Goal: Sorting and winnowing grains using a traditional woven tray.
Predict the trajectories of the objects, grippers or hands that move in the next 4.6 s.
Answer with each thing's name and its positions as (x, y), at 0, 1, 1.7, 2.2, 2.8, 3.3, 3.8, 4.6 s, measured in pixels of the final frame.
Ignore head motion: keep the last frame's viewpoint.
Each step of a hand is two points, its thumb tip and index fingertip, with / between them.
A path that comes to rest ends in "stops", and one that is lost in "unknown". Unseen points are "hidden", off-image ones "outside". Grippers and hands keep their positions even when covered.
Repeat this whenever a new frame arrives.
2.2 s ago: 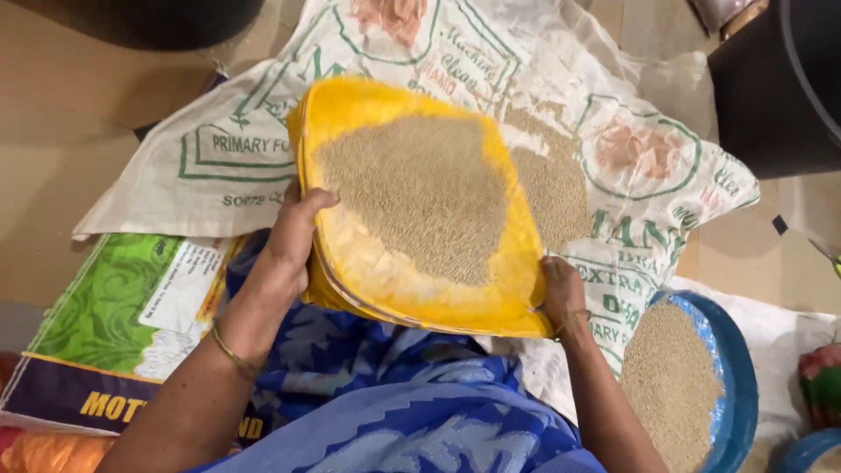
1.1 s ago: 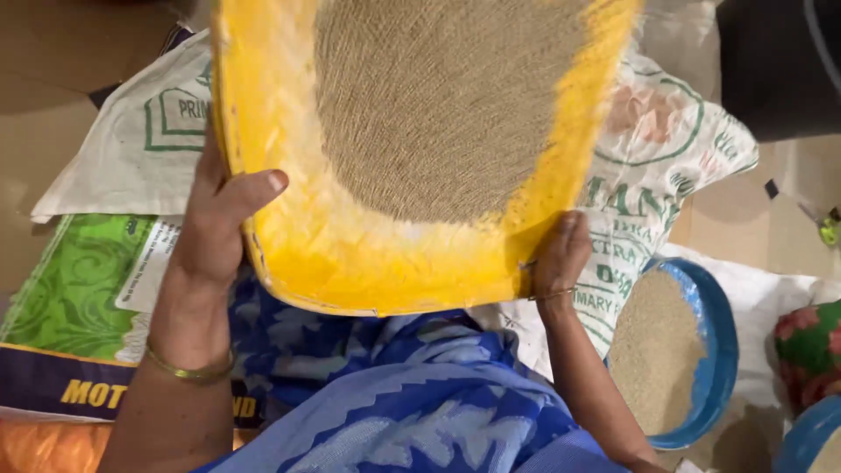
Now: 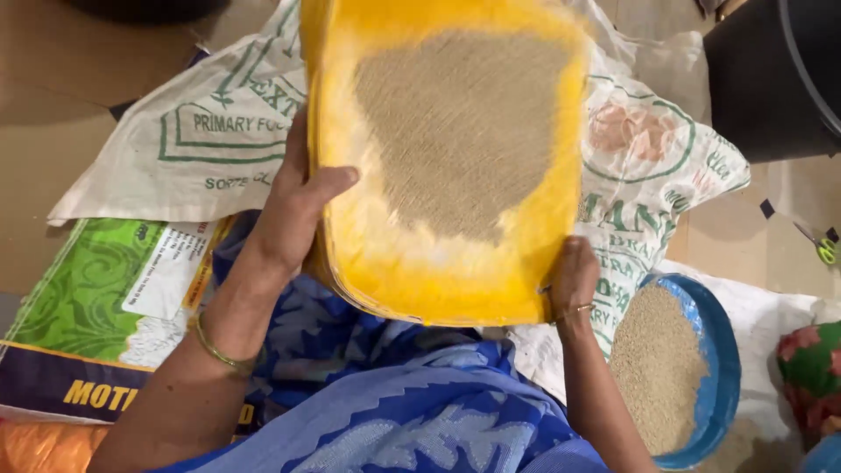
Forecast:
yellow woven winnowing tray: (444, 155) (399, 162) (450, 125) (476, 108) (395, 167) (454, 115) (459, 108) (473, 148)
left hand: (348, 176)/(327, 103) (282, 193)/(278, 119) (321, 172)/(297, 71) (354, 132)/(310, 27) (294, 136)/(317, 105) (312, 163)/(298, 73) (305, 170)/(281, 58) (394, 136)/(382, 90)
right hand: (569, 237)/(557, 250) (546, 235)/(538, 244) (581, 211)/(569, 217) (583, 207)/(563, 216) (528, 265)/(523, 271) (574, 220)/(562, 228) (595, 208)/(577, 218) (578, 234)/(567, 245)

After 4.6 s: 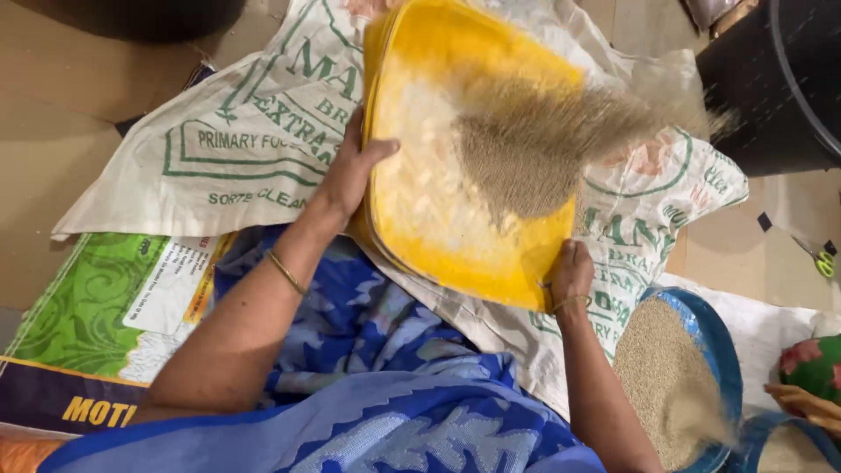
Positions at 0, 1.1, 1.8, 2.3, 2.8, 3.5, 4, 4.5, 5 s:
yellow woven winnowing tray: (470, 155) (413, 202) (444, 154) (435, 166) (407, 139) (437, 130) (464, 124) (398, 163) (411, 145)
left hand: (395, 141)/(383, 98) (328, 182)/(321, 154) (357, 148)/(337, 87) (338, 133)/(349, 112) (290, 164)/(281, 87) (305, 162)/(288, 64) (354, 132)/(327, 47) (304, 119)/(334, 103) (291, 162)/(279, 84)
right hand: (572, 239)/(562, 251) (541, 260)/(539, 274) (559, 242)/(544, 256) (558, 247)/(549, 257) (548, 232)/(536, 241) (565, 219)/(554, 230) (556, 226)/(542, 236) (533, 257)/(527, 270) (552, 227)/(542, 236)

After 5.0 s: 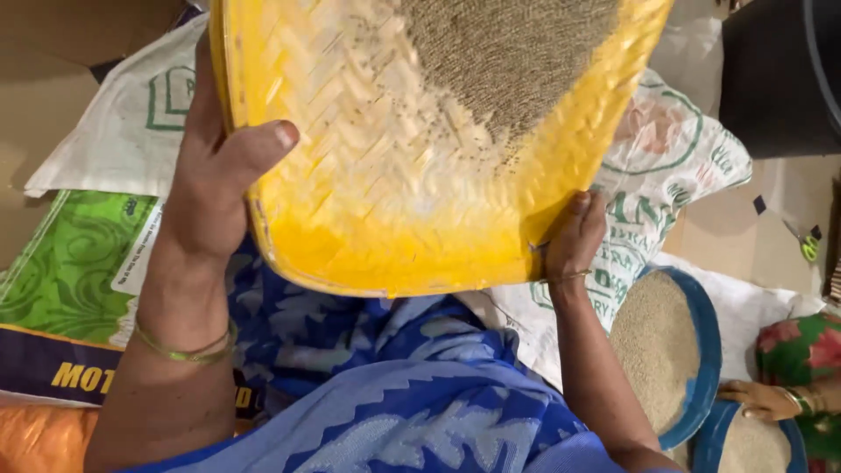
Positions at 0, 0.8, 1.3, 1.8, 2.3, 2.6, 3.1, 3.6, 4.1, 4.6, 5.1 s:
yellow woven winnowing tray: (427, 99) (388, 143) (469, 125) (459, 157) (469, 174) (468, 169) (472, 174) (473, 181) (476, 185) (478, 190) (473, 194)
left hand: (288, 124)/(270, 21) (293, 140)/(288, 97) (376, 102)/(368, 39) (367, 171)/(368, 126) (384, 180)/(388, 130) (387, 173)/(390, 124) (393, 176)/(396, 127) (390, 184)/(393, 134) (392, 183)/(398, 134) stops
right hand: (574, 193)/(562, 202) (532, 201)/(529, 213) (575, 216)/(563, 227) (574, 225)/(581, 210) (443, 239)/(447, 210) (539, 208)/(534, 178) (539, 184)/(537, 176) (571, 203)/(570, 201) (492, 244)/(486, 210) (419, 267)/(400, 231) (455, 265)/(459, 230)

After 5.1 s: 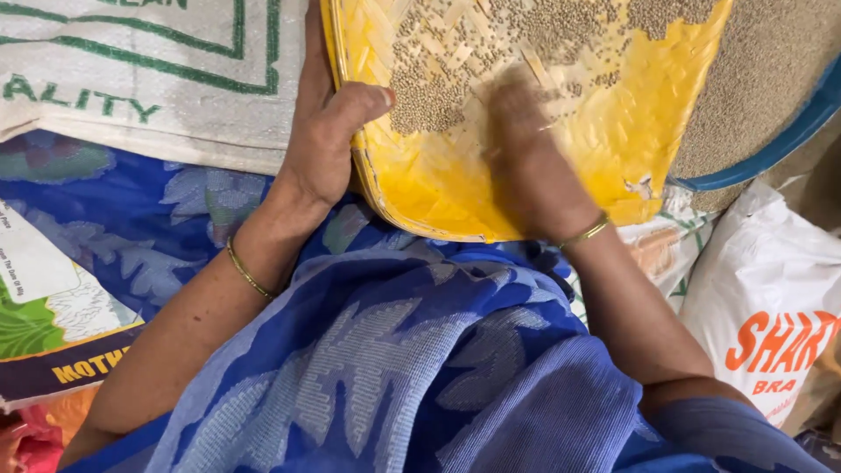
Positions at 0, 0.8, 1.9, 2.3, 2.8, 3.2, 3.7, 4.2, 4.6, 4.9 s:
yellow woven winnowing tray: (519, 63) (527, 48) (525, 36) (514, 40) (523, 48) (520, 61) (577, 52) (583, 31) (572, 34) (580, 18)
left hand: (382, 101)/outside (386, 98)/outside (381, 102)/outside (381, 107)/outside (379, 113)/(360, 4) (380, 119)/(366, 2) (413, 43)/outside outside (406, 3)/outside (419, 17)/outside
right hand: (501, 151)/(495, 98) (464, 151)/(432, 105) unknown

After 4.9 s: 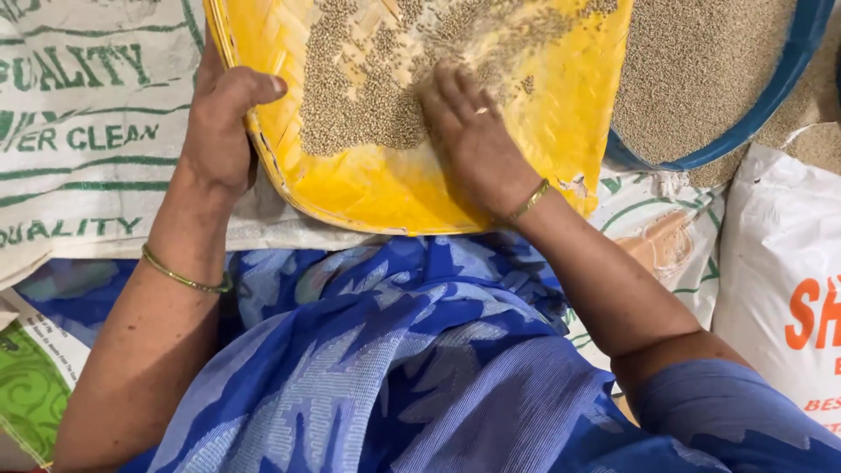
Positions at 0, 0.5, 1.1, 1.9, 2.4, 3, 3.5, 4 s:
yellow woven winnowing tray: (420, 59) (420, 65) (409, 81) (435, 86) (435, 84) (429, 87) (437, 89) (430, 85)
left hand: (272, 88)/(276, 5) (278, 93)/(284, 10) (271, 99)/(277, 40) (304, 84)/(309, 88) (298, 93)/(309, 57) (289, 107)/(296, 58) (296, 104)/(303, 61) (292, 100)/(300, 58)
right hand: (458, 132)/(441, 67) (494, 27)/(487, 19) (522, 113)/(501, 73) (375, 188)/(338, 156) (488, 129)/(490, 73) (439, 131)/(423, 76) (455, 50)/(447, 27) (462, 191)/(408, 161)

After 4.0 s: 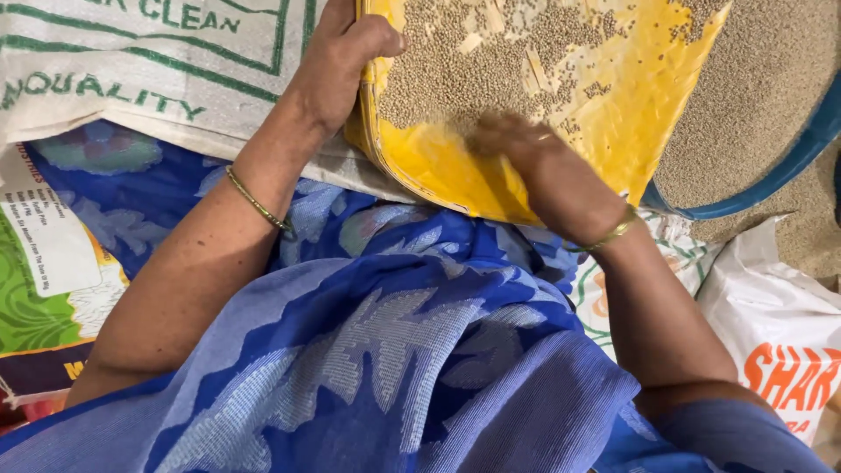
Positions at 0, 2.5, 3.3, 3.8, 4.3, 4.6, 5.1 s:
yellow woven winnowing tray: (532, 55) hidden hidden outside stops
round blue plastic grain basin: (749, 95) (749, 95) (777, 99) (777, 118) (744, 171) (823, 158) (785, 35)
right hand: (526, 172)/(479, 131) (749, 150)/(764, 124) (703, 203)/(711, 220) (699, 220)/(703, 225) (677, 294)/(685, 295) (765, 292)/(776, 268) outside

